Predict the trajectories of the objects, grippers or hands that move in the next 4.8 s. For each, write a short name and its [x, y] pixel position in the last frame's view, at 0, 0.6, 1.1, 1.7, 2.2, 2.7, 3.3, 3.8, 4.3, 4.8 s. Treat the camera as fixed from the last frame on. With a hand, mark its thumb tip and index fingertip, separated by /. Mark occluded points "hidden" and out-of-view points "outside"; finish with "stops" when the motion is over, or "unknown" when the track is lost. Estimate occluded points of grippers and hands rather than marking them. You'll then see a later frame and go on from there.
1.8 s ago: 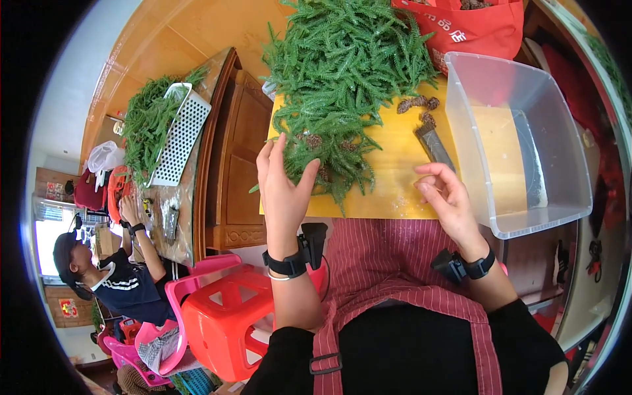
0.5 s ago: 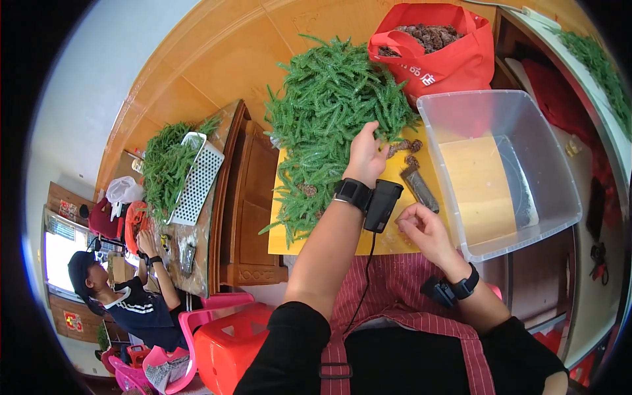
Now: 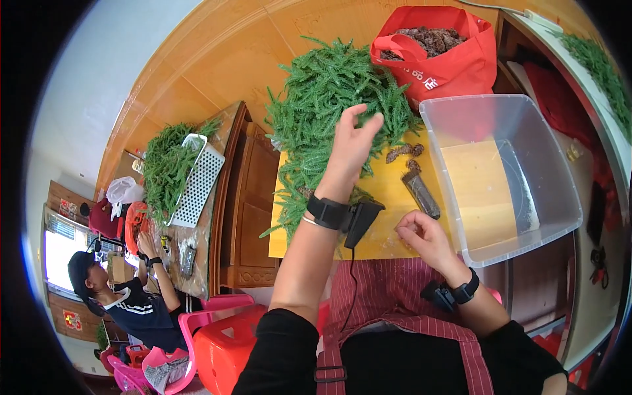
green artificial pine sprig: hidden [371, 105] [391, 214] [388, 220] [395, 230] [397, 231] [402, 244] [391, 237] [378, 238] [380, 239]
left hand: [372, 116]/[360, 110] [359, 114]/[358, 109] [367, 221]/[373, 202] [381, 233]/[378, 225] [385, 240]/[390, 243] [394, 248]/[388, 230] [387, 243]/[388, 217] [374, 239]/[372, 228] [377, 237]/[375, 220] [372, 238]/[369, 228]
right hand: [400, 230]/[401, 229] [401, 230]/[401, 229] [411, 224]/[407, 200] [429, 215]/[412, 209] [406, 231]/[407, 214] [405, 233]/[410, 220] [403, 235]/[395, 226] [411, 223]/[403, 214] [395, 233]/[391, 217] [394, 233]/[389, 218]

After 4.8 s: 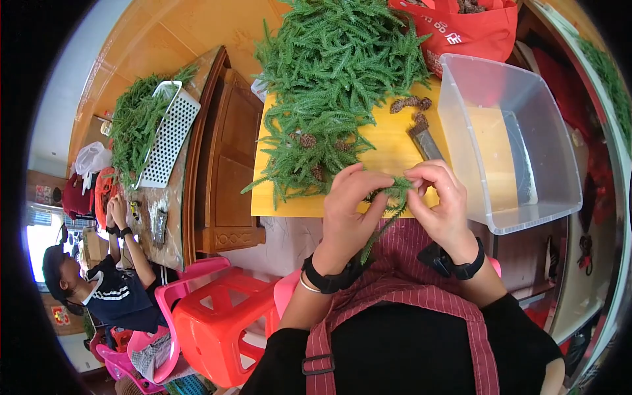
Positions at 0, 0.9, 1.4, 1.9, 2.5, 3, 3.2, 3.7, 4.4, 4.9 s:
green artificial pine sprig: [396, 195] [398, 195] [397, 196] [393, 198] [393, 200] [395, 203] [397, 202] [401, 200] [407, 203] [407, 203]
left hand: [385, 194]/[385, 181] [384, 190]/[382, 176] [391, 188]/[381, 179] [384, 182]/[378, 174] [382, 182]/[373, 174] [387, 188]/[377, 181] [390, 190]/[383, 180] [398, 197]/[391, 170] [413, 228]/[409, 172] [409, 225]/[402, 178]
right hand: [411, 190]/[411, 172] [418, 190]/[416, 179] [418, 188]/[414, 176] [406, 196]/[409, 175] [407, 200]/[411, 178] [409, 202]/[411, 181] [410, 197]/[412, 183] [414, 193]/[417, 182] [420, 192]/[429, 185] [414, 201]/[421, 178]

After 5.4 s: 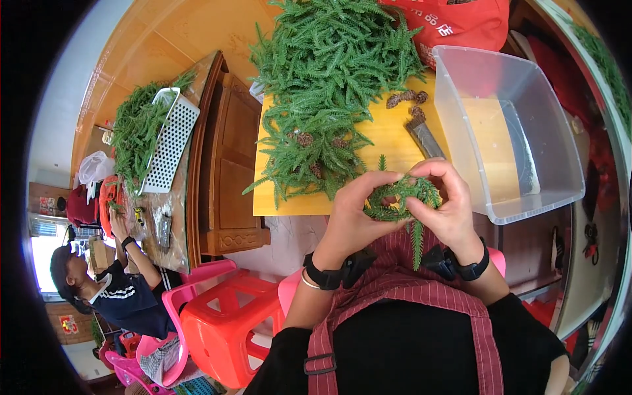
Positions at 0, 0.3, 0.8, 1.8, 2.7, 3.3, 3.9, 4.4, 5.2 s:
left hand: [405, 215]/[396, 176] [402, 214]/[395, 177] [407, 215]/[394, 160] [385, 182]/[383, 172] [391, 188]/[393, 177] [393, 190]/[390, 170] [395, 189]/[388, 181] [394, 190]/[391, 181] [387, 183]/[387, 184]
right hand: [407, 200]/[416, 172] [406, 200]/[414, 174] [409, 195]/[415, 172] [419, 183]/[413, 172] [416, 185]/[414, 179] [413, 186]/[416, 182] [414, 184]/[420, 183] [414, 188]/[418, 186] [412, 188]/[401, 173]

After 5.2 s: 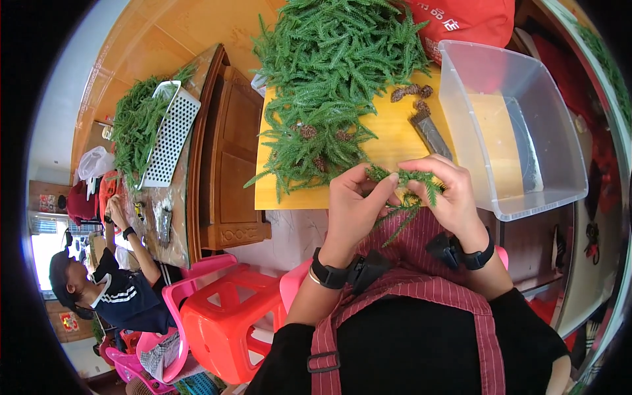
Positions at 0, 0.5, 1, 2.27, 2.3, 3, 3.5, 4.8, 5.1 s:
right hand: [418, 183]/[408, 167] [416, 172]/[407, 176] [411, 187]/[406, 174] [413, 175]/[406, 176] [413, 175]/[406, 177] [405, 186]/[401, 170] [405, 181]/[407, 172] [411, 183]/[405, 176] [403, 196]/[403, 192]

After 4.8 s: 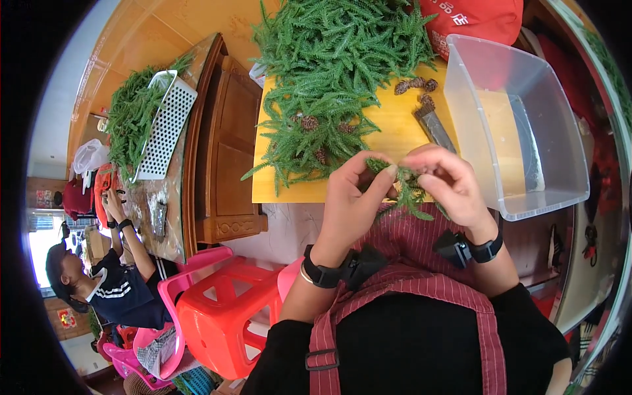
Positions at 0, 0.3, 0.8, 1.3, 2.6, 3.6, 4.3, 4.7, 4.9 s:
green artificial pine sprig: [405, 187] [405, 193] [407, 199] [399, 192] [410, 183] [411, 193] [414, 198] [413, 202] [412, 203]
left hand: [393, 172]/[395, 168] [395, 176]/[392, 169] [394, 184]/[392, 177] [388, 185]/[387, 177] [404, 198]/[398, 190] [399, 185]/[398, 177] [397, 193]/[396, 182] unknown
right hand: [418, 179]/[412, 171] [409, 192]/[409, 188] [408, 204]/[411, 196] [408, 190]/[419, 187] [420, 200]/[415, 183] [419, 188]/[420, 179] [419, 194]/[411, 188] [417, 204]/[413, 195] [415, 208]/[413, 198]

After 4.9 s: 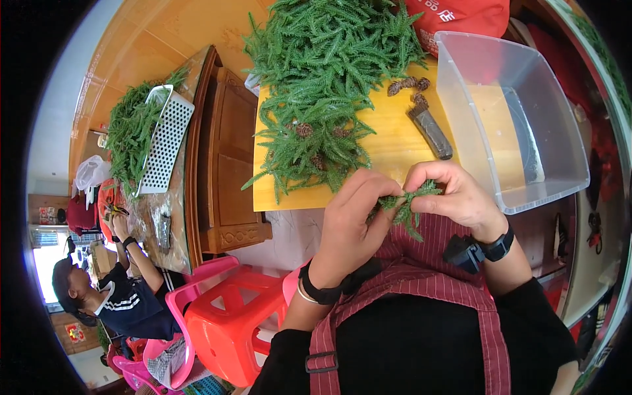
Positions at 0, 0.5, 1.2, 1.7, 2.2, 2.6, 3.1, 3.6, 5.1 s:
green artificial pine sprig: [407, 203] [397, 199] [396, 192] [395, 195] [393, 201] [391, 209] [405, 232] [412, 233] [411, 253]
left hand: [393, 203]/[394, 193] [383, 189]/[380, 184] [380, 191]/[378, 182] [382, 181]/[380, 177] [387, 185]/[384, 183] [382, 185]/[383, 180] [385, 216]/[390, 198] [394, 216]/[391, 206] [391, 237]/[391, 221]
right hand: [410, 208]/[408, 198] [407, 193]/[406, 185] [407, 193]/[407, 178] [409, 187]/[403, 170] [404, 191]/[398, 175] [400, 192]/[395, 185] [409, 204]/[392, 200] [413, 212]/[394, 210] [406, 230]/[392, 227]

